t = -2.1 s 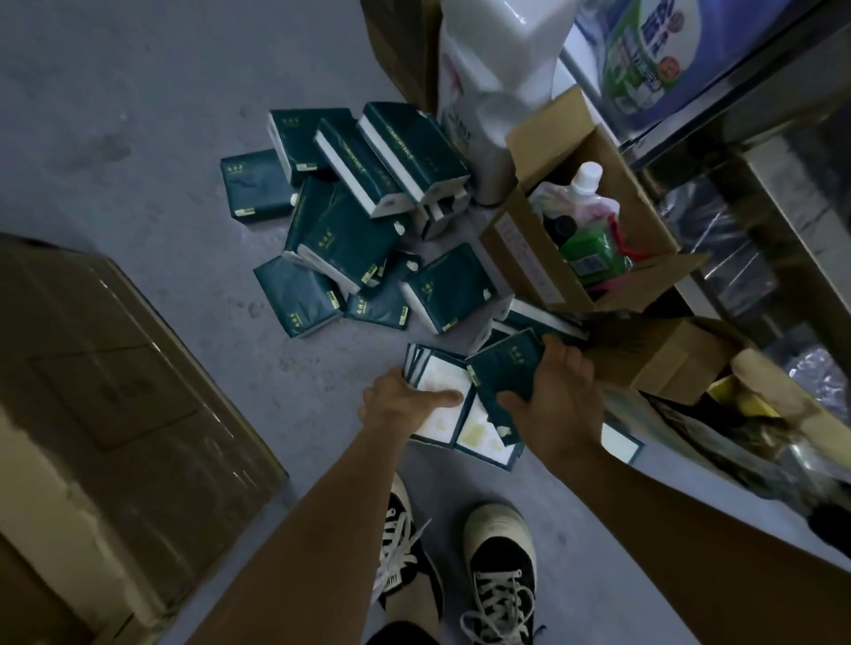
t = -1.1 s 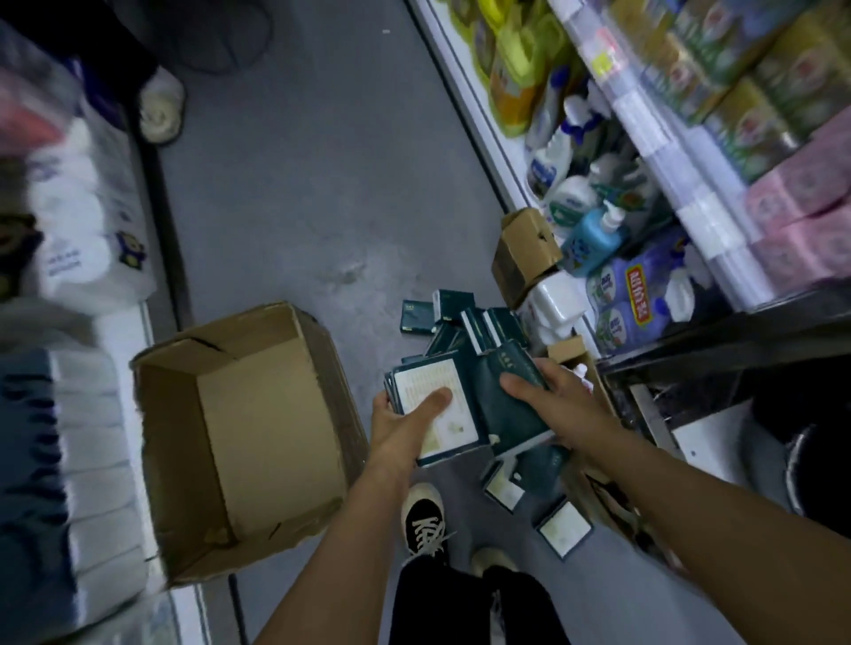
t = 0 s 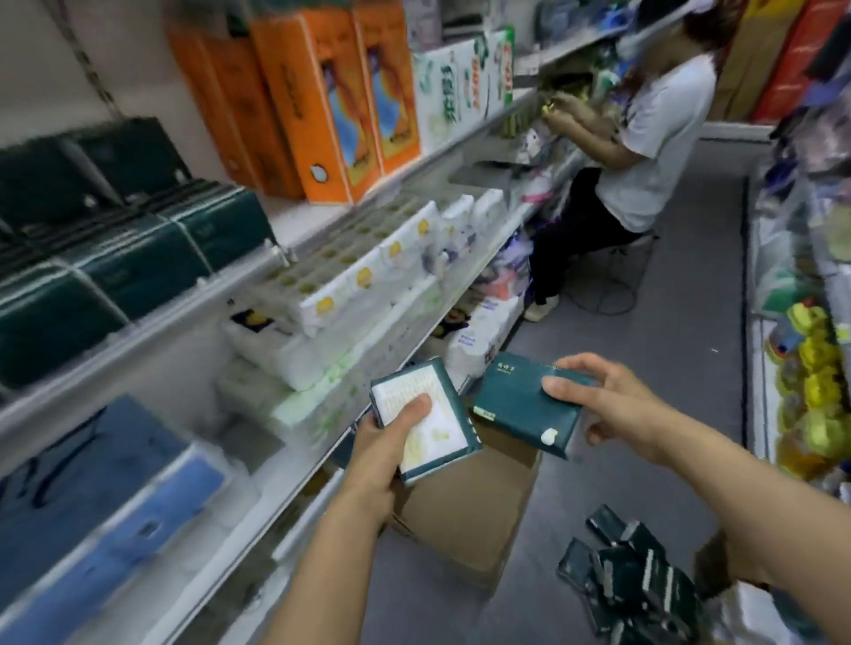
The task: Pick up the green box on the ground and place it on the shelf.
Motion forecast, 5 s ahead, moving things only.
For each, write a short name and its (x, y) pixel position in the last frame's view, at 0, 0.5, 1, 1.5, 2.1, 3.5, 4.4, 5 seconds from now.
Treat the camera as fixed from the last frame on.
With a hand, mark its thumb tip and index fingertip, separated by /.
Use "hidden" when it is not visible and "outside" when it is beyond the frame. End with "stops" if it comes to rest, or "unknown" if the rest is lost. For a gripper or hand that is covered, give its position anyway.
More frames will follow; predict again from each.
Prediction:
green tissue pack: (531, 402) (246, 427) outside outside outside outside stops
green tissue pack: (424, 419) (104, 519) outside outside outside outside outside outside
green tissue pack: (437, 462) (238, 530) outside hidden hidden hidden outside outside
left hand: (434, 408)/(424, 408) (97, 504)/(112, 487) outside outside outside outside outside outside
right hand: (543, 379)/(547, 370) (226, 414)/(257, 384) outside outside outside outside outside outside

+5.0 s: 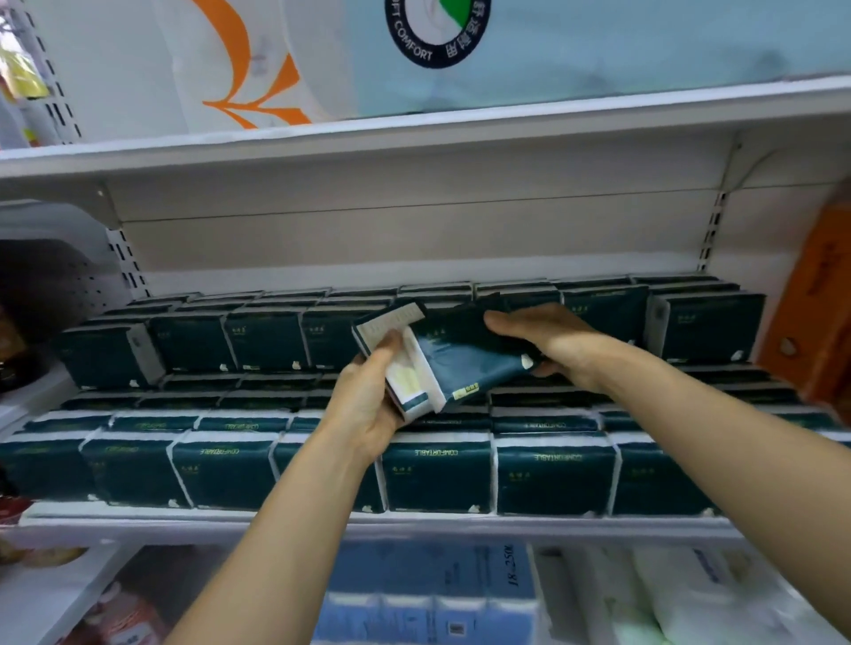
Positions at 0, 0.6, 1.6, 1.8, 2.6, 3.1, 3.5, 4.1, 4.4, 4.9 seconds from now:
green tissue pack: (468, 352) (525, 330) (513, 330) (528, 319) stops
green tissue pack: (395, 356) (416, 363) (434, 356) (427, 363) (408, 359) (518, 346) (605, 360) (615, 333) (611, 329) (611, 327)
left hand: (401, 331)/(412, 342) (410, 347)/(420, 350) (416, 338)/(425, 346) (405, 347)/(418, 357) (354, 355)/(392, 378) (494, 356)/(483, 339) (581, 367)/(561, 340) (553, 333)/(515, 319) (556, 331)/(521, 319) (566, 328)/(536, 324)
right hand: (479, 318)/(487, 328) (551, 331)/(570, 330) (514, 336)/(524, 281) (451, 372)/(437, 296) (430, 363)/(438, 364) (544, 326)/(561, 250) (608, 357)/(597, 321) (621, 327)/(612, 298) (612, 322)/(614, 273) (607, 323)/(610, 267)

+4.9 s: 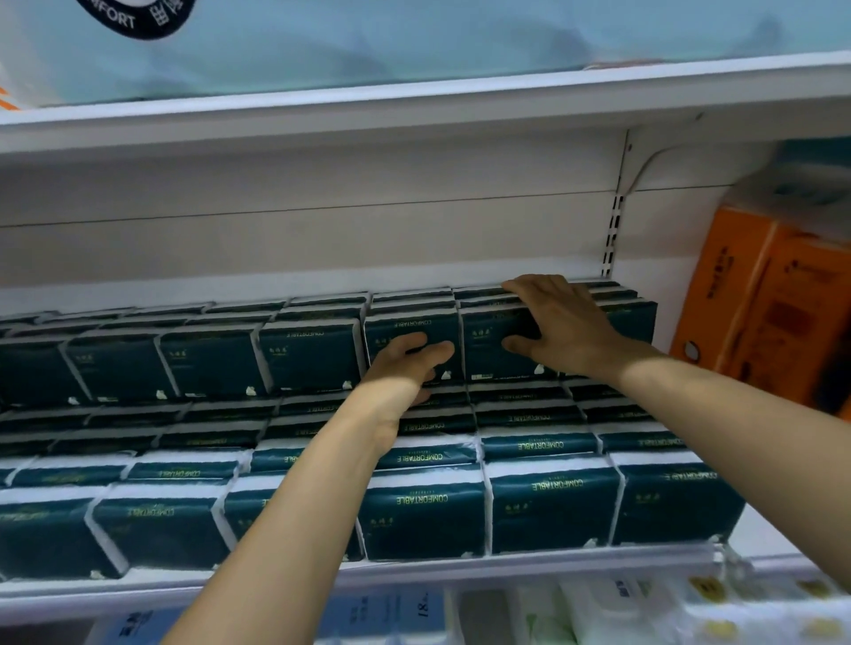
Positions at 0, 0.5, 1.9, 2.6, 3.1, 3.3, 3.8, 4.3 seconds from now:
left hand: (449, 346)/(428, 339) (446, 345)/(452, 343) unknown

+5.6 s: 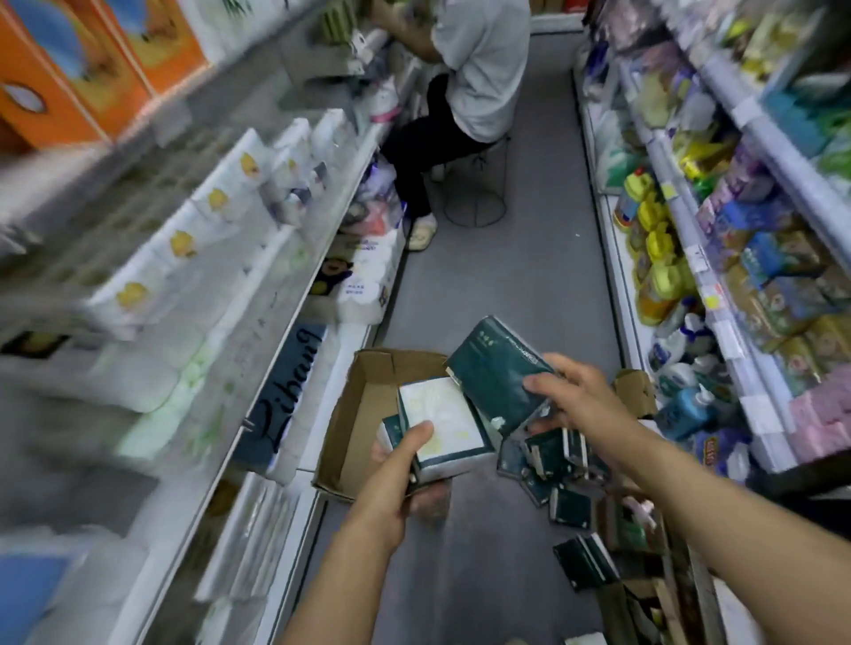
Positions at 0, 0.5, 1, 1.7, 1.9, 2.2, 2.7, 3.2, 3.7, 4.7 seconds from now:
green tissue pack: (500, 375) (430, 323) (196, 341) hidden hidden hidden hidden hidden hidden hidden
green tissue pack: (444, 423) (361, 383) (111, 498) hidden hidden hidden hidden hidden hidden hidden
green tissue pack: (392, 434) (283, 414) outside hidden hidden hidden hidden hidden hidden hidden
left hand: (435, 431)/(425, 424) (339, 400)/(322, 393) (42, 554)/(79, 520) unknown
right hand: (518, 383)/(514, 372) (428, 303)/(432, 316) (226, 338)/(199, 283) unknown

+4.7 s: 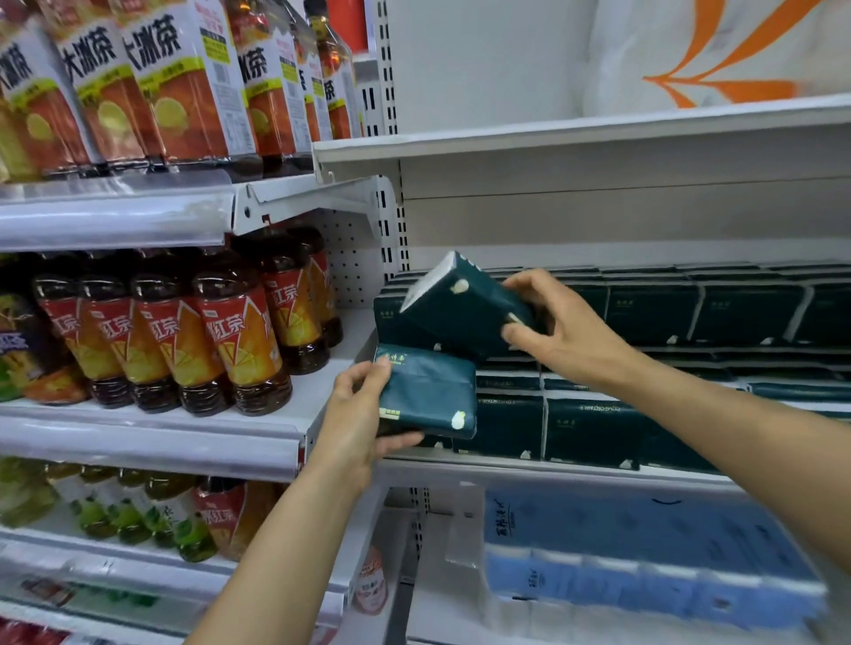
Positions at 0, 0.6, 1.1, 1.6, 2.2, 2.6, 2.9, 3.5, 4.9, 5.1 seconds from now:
green tissue pack: (465, 307) (499, 316) (601, 275) (604, 303) (573, 318) stops
green tissue pack: (425, 391) (448, 374) (470, 358) (479, 356) (471, 354) (475, 356) (483, 362) (529, 379) (668, 323) (670, 322)
left hand: (388, 358)/(390, 366) (413, 341)/(410, 336) (430, 330)/(430, 323) (439, 332)/(439, 328) (431, 333)/(432, 332) (435, 336)/(436, 336) (442, 343)/(448, 341) (481, 374)/(493, 335) (599, 325)/(586, 310) (599, 326)/(586, 311)
right hand: (503, 326)/(499, 293) (536, 316)/(521, 293) (603, 254)/(614, 235) (631, 289)/(631, 296) (596, 337)/(606, 325) (588, 338)/(604, 327) (597, 328)/(609, 290) (539, 367)/(543, 361) (682, 317)/(695, 288) (680, 317)/(696, 283)

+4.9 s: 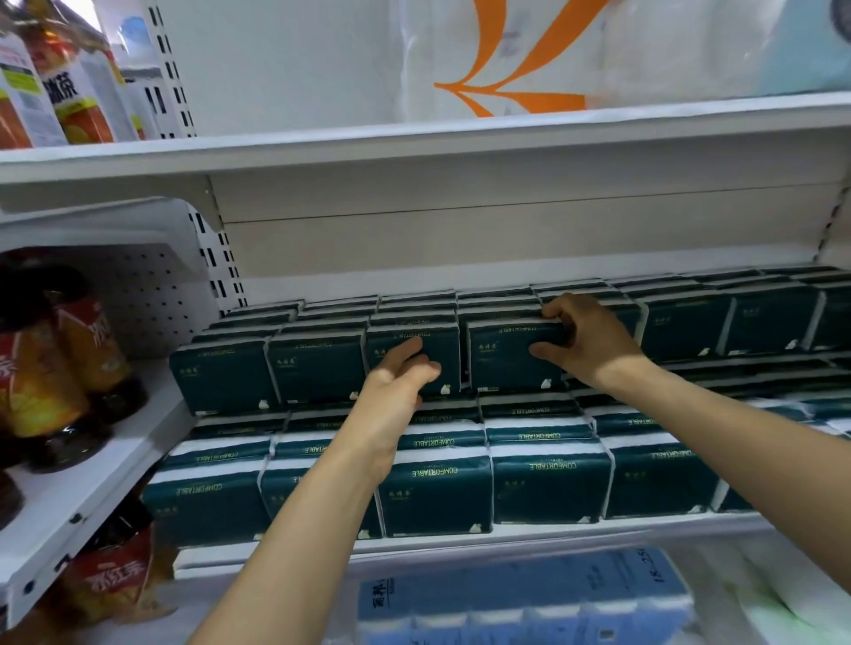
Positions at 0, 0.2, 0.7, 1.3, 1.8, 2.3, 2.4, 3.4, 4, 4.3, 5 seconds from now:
green tissue pack: (516, 355) (516, 354) (514, 354) (510, 349) (514, 351) (501, 372) (501, 372) hidden hidden hidden hidden
left hand: (435, 369)/(428, 348) (435, 369)/(427, 350) (369, 360)/(358, 339) (238, 349)/(158, 350) (233, 354)/(157, 340) (346, 384)/(341, 366) (398, 420)/(396, 400) outside unknown
right hand: (530, 347)/(542, 313) (527, 348)/(541, 308) (483, 353)/(492, 296) (436, 360)/(425, 306) (439, 360)/(431, 308) (482, 392)/(479, 359) (516, 433)/(509, 401) unknown

